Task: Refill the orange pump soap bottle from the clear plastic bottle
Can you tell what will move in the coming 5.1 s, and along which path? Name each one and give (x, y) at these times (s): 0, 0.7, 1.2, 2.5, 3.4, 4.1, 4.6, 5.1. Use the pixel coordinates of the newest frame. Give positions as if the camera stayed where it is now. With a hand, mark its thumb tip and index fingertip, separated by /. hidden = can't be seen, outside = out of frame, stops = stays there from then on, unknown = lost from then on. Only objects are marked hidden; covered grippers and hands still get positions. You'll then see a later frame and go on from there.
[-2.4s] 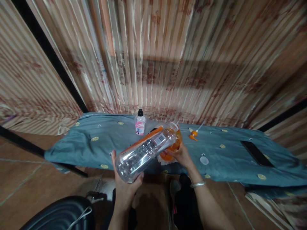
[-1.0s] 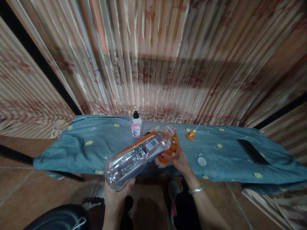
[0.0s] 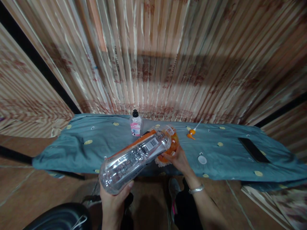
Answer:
left hand: (132, 177)/(114, 162) (134, 176)/(115, 160) (132, 177)/(113, 162) (129, 178)/(113, 166) (131, 179)/(113, 167) (129, 181)/(111, 167) (129, 181)/(107, 166) (129, 180)/(108, 166)

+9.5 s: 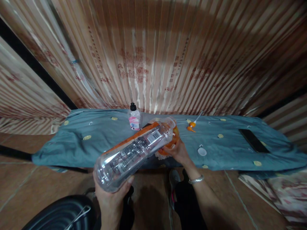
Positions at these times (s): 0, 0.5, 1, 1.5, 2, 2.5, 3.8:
large clear plastic refill bottle: (133, 155) (133, 154) (132, 155) (133, 156) (132, 157) (132, 157) (130, 161)
left hand: (130, 176)/(104, 159) (133, 175)/(107, 157) (132, 174)/(109, 158) (131, 179)/(110, 164) (128, 178)/(112, 164) (131, 178)/(108, 159) (128, 182)/(106, 162)

